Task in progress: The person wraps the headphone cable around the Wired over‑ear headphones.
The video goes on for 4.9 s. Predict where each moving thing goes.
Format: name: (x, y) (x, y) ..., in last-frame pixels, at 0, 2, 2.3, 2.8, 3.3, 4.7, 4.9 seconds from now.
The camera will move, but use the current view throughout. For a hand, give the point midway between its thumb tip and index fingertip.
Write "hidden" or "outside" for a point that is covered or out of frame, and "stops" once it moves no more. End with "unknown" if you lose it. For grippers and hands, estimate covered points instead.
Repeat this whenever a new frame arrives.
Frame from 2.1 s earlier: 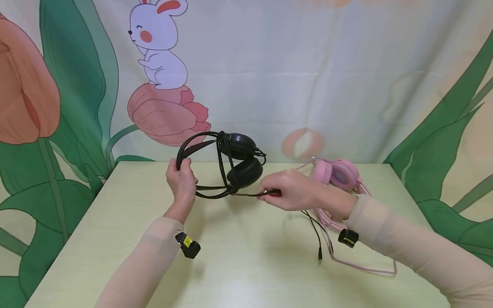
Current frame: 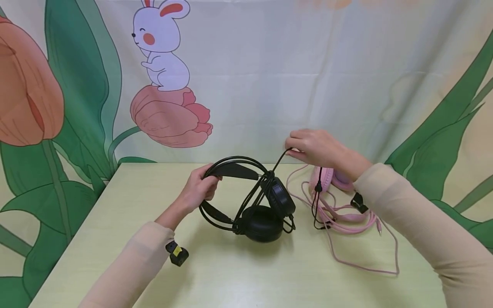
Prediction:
black wired headphones: (253, 202) (266, 166) (254, 160) (246, 159) (238, 158) (247, 179) (251, 182)
left hand: (216, 177) (216, 161) (209, 159) (204, 159) (197, 162) (207, 172) (211, 174)

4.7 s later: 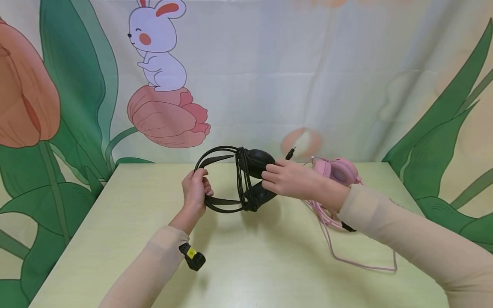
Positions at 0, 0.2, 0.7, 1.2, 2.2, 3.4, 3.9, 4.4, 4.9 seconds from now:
black wired headphones: (245, 179) (248, 181) (255, 187) (258, 190) (260, 189) (258, 189) (256, 190) stops
left hand: (205, 172) (209, 174) (216, 178) (219, 180) (221, 181) (220, 182) (218, 183) stops
right hand: (262, 179) (260, 176) (263, 172) (262, 169) (251, 167) (255, 174) (255, 181) (249, 194) (252, 204)

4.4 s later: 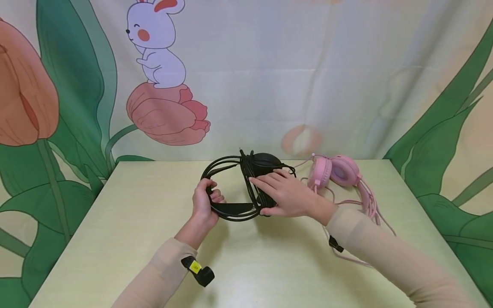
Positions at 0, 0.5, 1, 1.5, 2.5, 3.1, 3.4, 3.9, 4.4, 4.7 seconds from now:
black wired headphones: (251, 187) (253, 188) (252, 181) (252, 178) (236, 174) (234, 171) (231, 174) (219, 179) (215, 180) (214, 180)
left hand: (213, 180) (215, 179) (214, 176) (215, 181) (199, 176) (182, 191) (178, 196) (174, 202) (183, 203) (188, 202)
right hand: (250, 192) (252, 202) (250, 198) (251, 196) (239, 188) (231, 183) (226, 184) (215, 188) (209, 190) (206, 187)

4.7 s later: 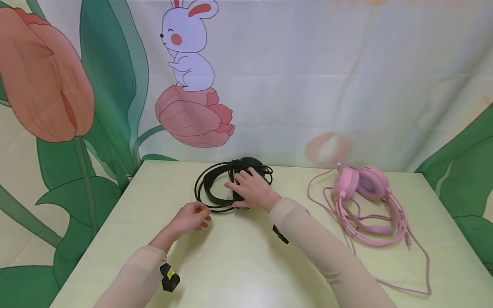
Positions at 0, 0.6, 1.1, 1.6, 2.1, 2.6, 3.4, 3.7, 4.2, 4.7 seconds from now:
left hand: (209, 205) (215, 202) (219, 202) (225, 207) (234, 211) (238, 212) (242, 213) (244, 213) (255, 213) (267, 213)
right hand: (227, 190) (230, 187) (251, 189) (272, 191) (293, 191) (320, 195) (350, 220) (356, 224) (354, 223) (347, 212)

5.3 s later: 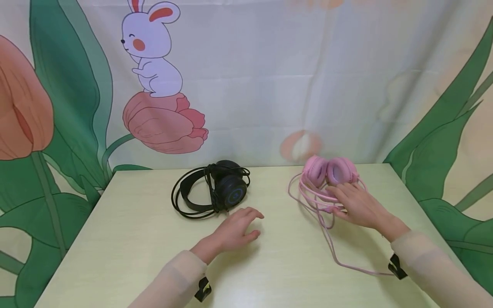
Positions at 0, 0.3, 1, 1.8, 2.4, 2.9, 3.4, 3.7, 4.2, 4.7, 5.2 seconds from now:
pink wired headphones: (330, 182) (327, 175) (323, 174) (307, 185) (298, 193) (293, 198) (291, 201) (288, 204) (280, 206) (275, 190) (260, 175)
left hand: (254, 216) (255, 216) (258, 208) (273, 178) (282, 178) (285, 171) (278, 179) (278, 179) (270, 174) (251, 162) (231, 155)
right hand: (313, 194) (313, 183) (315, 168) (298, 172) (287, 175) (281, 176) (275, 174) (275, 174) (277, 169) (304, 163) (299, 183)

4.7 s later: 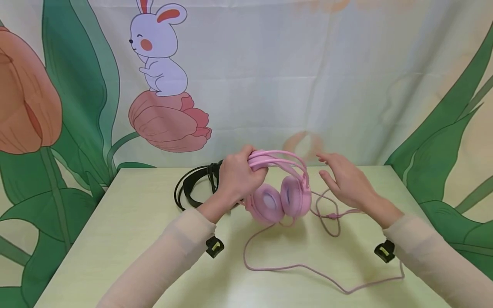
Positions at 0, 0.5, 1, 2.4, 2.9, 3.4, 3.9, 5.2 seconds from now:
pink wired headphones: (277, 188) (263, 173) (259, 164) (242, 166) (244, 169) (251, 174) (263, 183) (275, 201)
left hand: (254, 161) (234, 153) (221, 150) (207, 157) (210, 161) (215, 164) (223, 170) (226, 186)
right hand: (305, 163) (301, 183) (271, 203) (289, 201) (290, 184) (285, 167) (274, 162) (275, 159)

